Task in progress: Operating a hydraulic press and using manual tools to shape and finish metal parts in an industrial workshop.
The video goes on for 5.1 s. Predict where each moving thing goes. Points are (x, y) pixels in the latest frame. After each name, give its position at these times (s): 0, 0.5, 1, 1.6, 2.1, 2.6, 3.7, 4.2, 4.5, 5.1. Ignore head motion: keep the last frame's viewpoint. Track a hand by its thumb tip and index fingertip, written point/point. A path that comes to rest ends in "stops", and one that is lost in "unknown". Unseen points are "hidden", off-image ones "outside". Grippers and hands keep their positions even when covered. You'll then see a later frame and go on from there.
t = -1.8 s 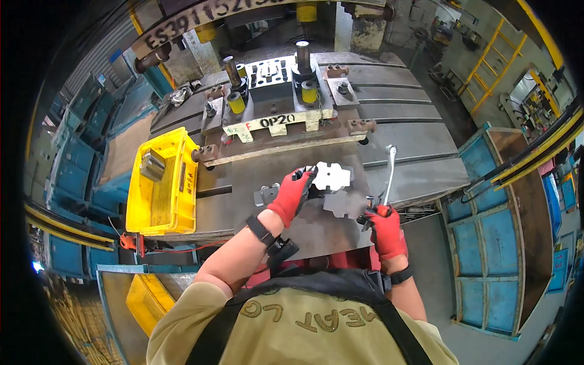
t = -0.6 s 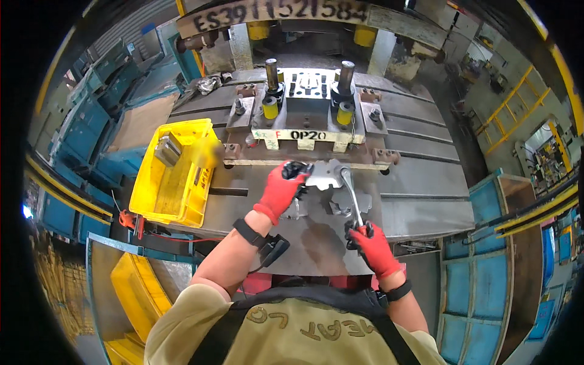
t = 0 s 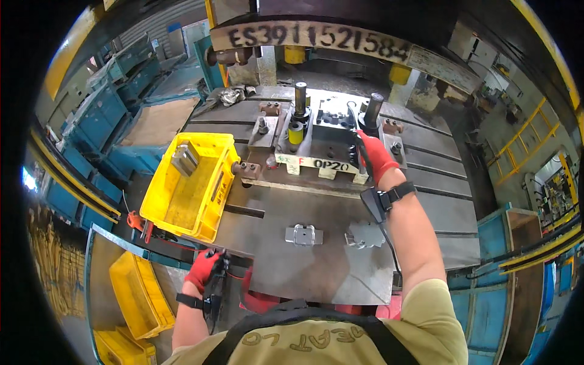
metal pickup tool with red handle: (359, 137) (355, 133) (435, 225) (407, 305) (406, 299) (406, 302) (371, 260) (376, 263) (378, 259) (368, 252)
notched sheet metal blank: (335, 109) (333, 110) (332, 106) (332, 106) (332, 106) hidden (331, 107) (329, 101) (310, 178) (306, 232)
notched sheet metal blank: (366, 235) (366, 235) (366, 235) (366, 235) (366, 235) (366, 235) (366, 235) (375, 224) (381, 213) (351, 219)
left hand: (227, 252)/(228, 256) (247, 285)/(246, 288) (264, 297)/(263, 293) (268, 291)/(268, 285) (270, 284)/(271, 278) (271, 283)/(272, 276) (327, 107)/(311, 98) (321, 86)/(321, 88) (289, 173)/(293, 160) (300, 234)/(295, 216)
right hand: (367, 130)/(362, 149) (358, 133)/(356, 149) (427, 242)/(429, 235) (401, 309)/(399, 308) (402, 301)/(396, 307) (402, 303)/(397, 306) (371, 281)/(368, 283) (372, 297)/(368, 292) (385, 285)/(369, 282) (377, 276)/(362, 272)

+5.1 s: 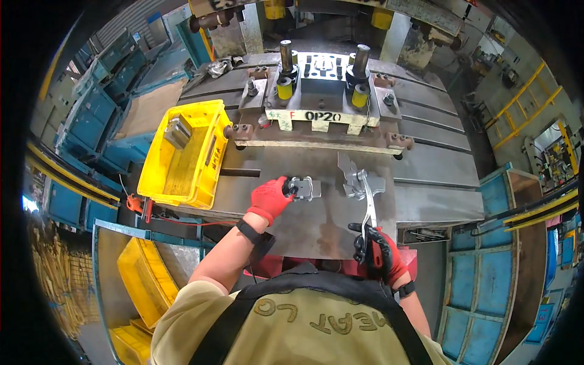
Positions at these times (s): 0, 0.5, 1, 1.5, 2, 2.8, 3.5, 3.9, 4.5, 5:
metal pickup tool with red handle: (370, 208) (359, 86) (351, 81) (360, 79) (441, 263) (413, 260) (409, 268) (424, 227) (377, 213) (380, 212)
notched sheet metal blank: (349, 171) (330, 62) (321, 67) (322, 63) (322, 63) (322, 63) (322, 63) (322, 63) (319, 66) (314, 65)
left hand: (300, 195)/(294, 178) (249, 199)/(249, 198) (249, 261)/(248, 257) (249, 257)/(248, 260) (273, 265)/(274, 256) (274, 250)/(276, 240) (272, 253)/(273, 244) (241, 169)/(244, 169) (309, 70)/(300, 66) (301, 66)/(295, 64)
right hand: (381, 233)/(365, 230) (369, 101)/(366, 113) (365, 86)/(364, 102) (371, 104)/(369, 110) (433, 266)/(433, 267) (411, 264)/(403, 268) (410, 265)/(405, 271) (419, 240)/(418, 241) (372, 240)/(375, 243) (375, 243)/(378, 246)

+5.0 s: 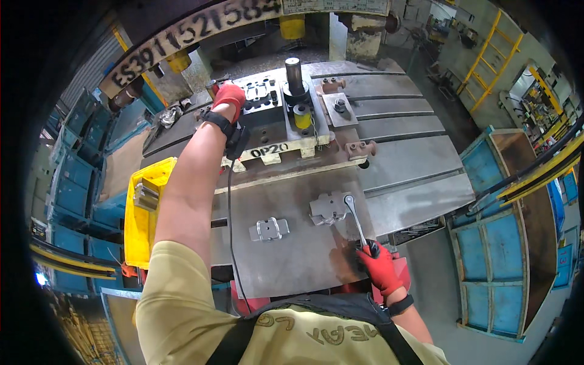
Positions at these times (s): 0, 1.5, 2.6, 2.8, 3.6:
metal pickup tool with red handle: (359, 227) (372, 222) (407, 238) stops
notched sheet metal blank: (256, 91) (262, 208) (269, 236) stops
orange air blow gun: (128, 269) (128, 269) (128, 269) (128, 269) (149, 254)
left hand: (248, 93)/(242, 92) (251, 205)/(251, 195) (286, 217)/(269, 186) (217, 229)/(197, 216) (154, 246)/(151, 250)
right hand: (366, 253)/(370, 254) (375, 238)/(377, 242) (393, 229)/(412, 208) (369, 255)/(378, 234) (365, 272)/(362, 253)

